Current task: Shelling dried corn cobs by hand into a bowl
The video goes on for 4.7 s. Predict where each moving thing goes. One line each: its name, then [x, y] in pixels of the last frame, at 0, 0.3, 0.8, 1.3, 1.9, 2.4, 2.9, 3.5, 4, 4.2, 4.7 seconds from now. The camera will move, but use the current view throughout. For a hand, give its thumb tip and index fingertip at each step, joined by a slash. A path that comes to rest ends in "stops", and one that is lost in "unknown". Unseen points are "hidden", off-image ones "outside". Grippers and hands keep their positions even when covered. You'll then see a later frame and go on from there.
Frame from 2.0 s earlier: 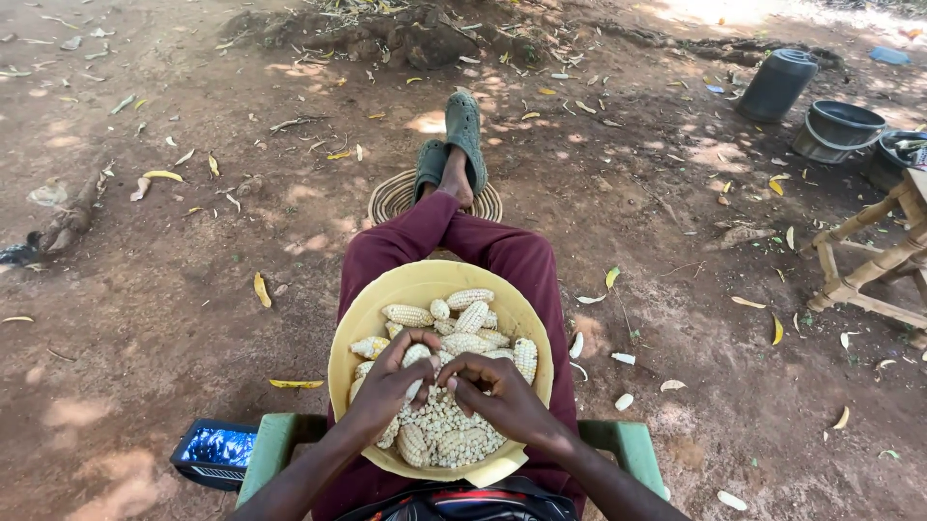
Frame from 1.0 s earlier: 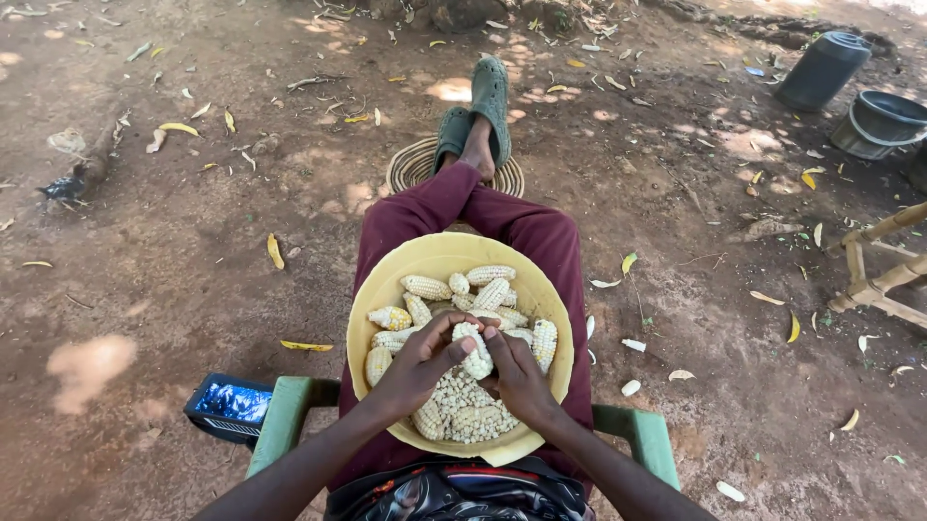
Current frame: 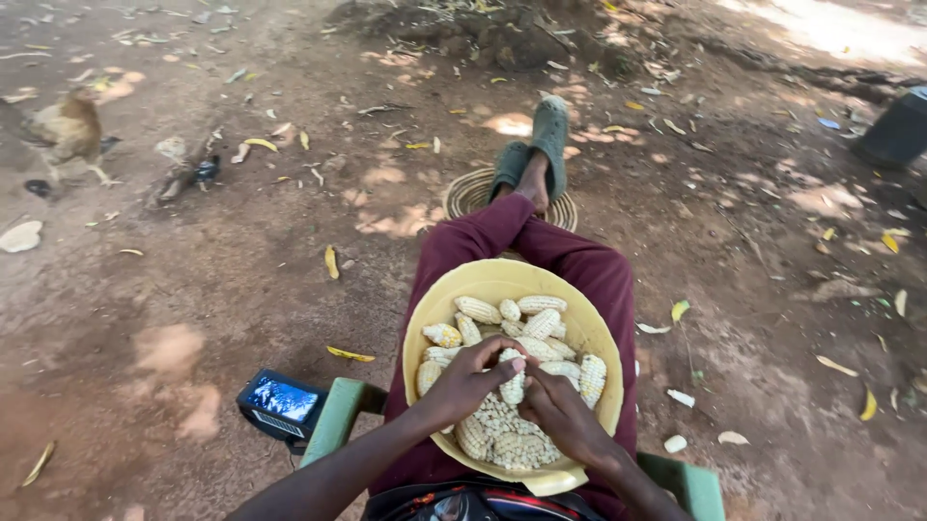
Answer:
white dried corn cob: [511, 376] [511, 371] [515, 372] [511, 371] [511, 374] [510, 375] [503, 360] [498, 348] stops
left hand: [525, 361]/[530, 359] [527, 359]/[525, 355] [528, 363]/[526, 352] [528, 366]/[524, 352] [530, 369]/[523, 359] [529, 366]/[524, 356] [524, 362]/[513, 340] [507, 347]/[516, 315] [516, 366]/[521, 338] [517, 368]/[517, 345] [513, 357]/[521, 342]
right hand: [528, 378]/[499, 365] [519, 384]/[500, 383] [526, 382]/[504, 377] [521, 390]/[500, 371] [517, 388]/[521, 401] [525, 384]/[520, 393] [528, 364]/[526, 372] [522, 367]/[529, 390] [515, 374]/[523, 394] [514, 375]/[520, 395] [514, 379]/[527, 398]

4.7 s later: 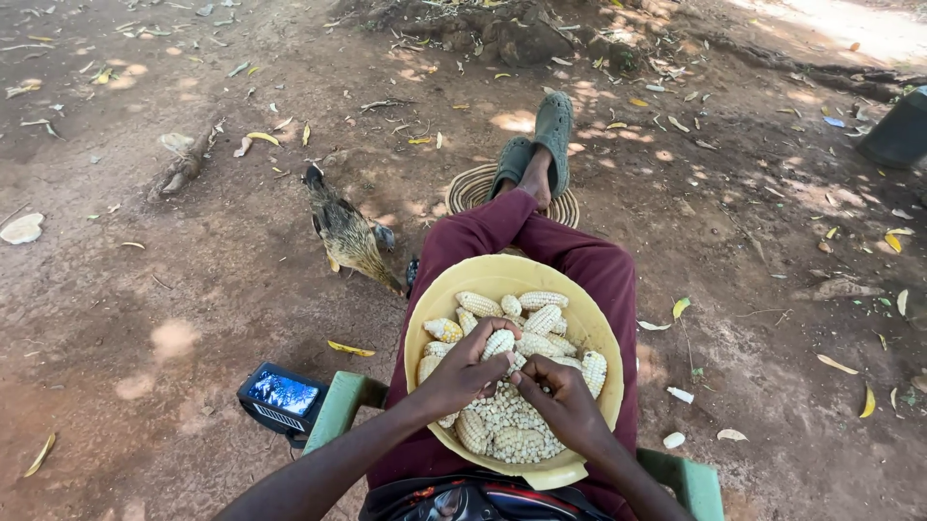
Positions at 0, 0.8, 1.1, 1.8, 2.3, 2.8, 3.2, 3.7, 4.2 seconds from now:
left hand: [512, 355]/[521, 340] [511, 369]/[518, 358] [510, 370]/[514, 357] [520, 367]/[516, 360] [510, 373]/[518, 367] [515, 351]/[529, 349] [516, 363]/[515, 359] [514, 356]/[518, 360] [514, 367]/[524, 354]
right hand: [514, 376]/[527, 395] [511, 380]/[525, 399] [510, 380]/[523, 398] [508, 383]/[513, 396] [508, 386]/[519, 402] [500, 388]/[500, 397] [500, 391]/[498, 402] [500, 396]/[504, 405] [500, 395]/[492, 402]

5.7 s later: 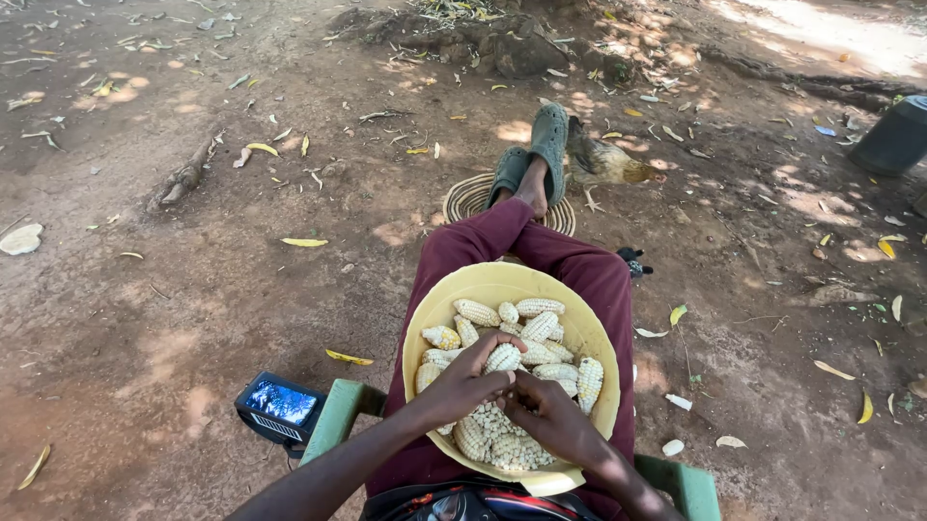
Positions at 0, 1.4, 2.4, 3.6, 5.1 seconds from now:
white dried corn cob: [501, 366] [486, 355] [493, 360] [500, 366] [491, 359]
left hand: [511, 377]/[525, 354] [507, 366]/[505, 341] [517, 376]/[513, 344] [510, 392]/[520, 346] [509, 359]/[512, 348]

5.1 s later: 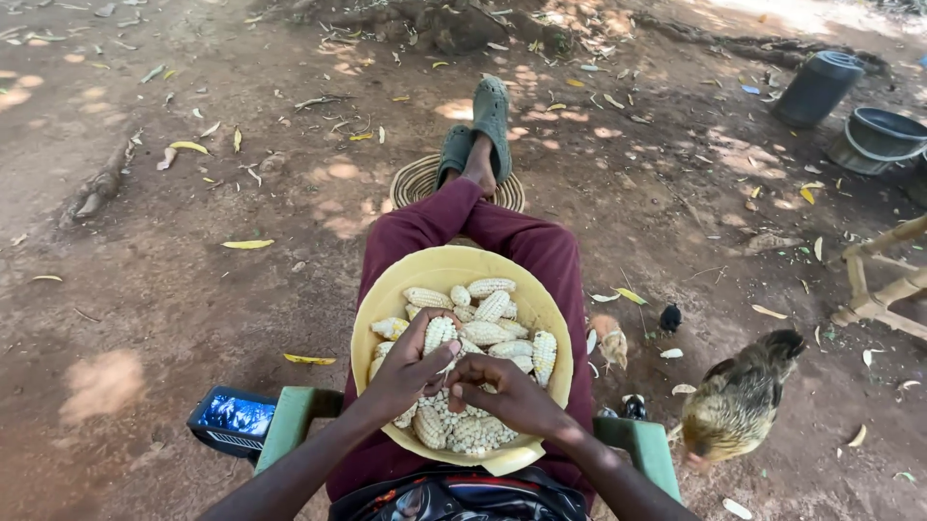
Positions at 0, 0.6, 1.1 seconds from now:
left hand: [457, 344]/[460, 331] [453, 335]/[466, 334] [469, 357]/[464, 353]

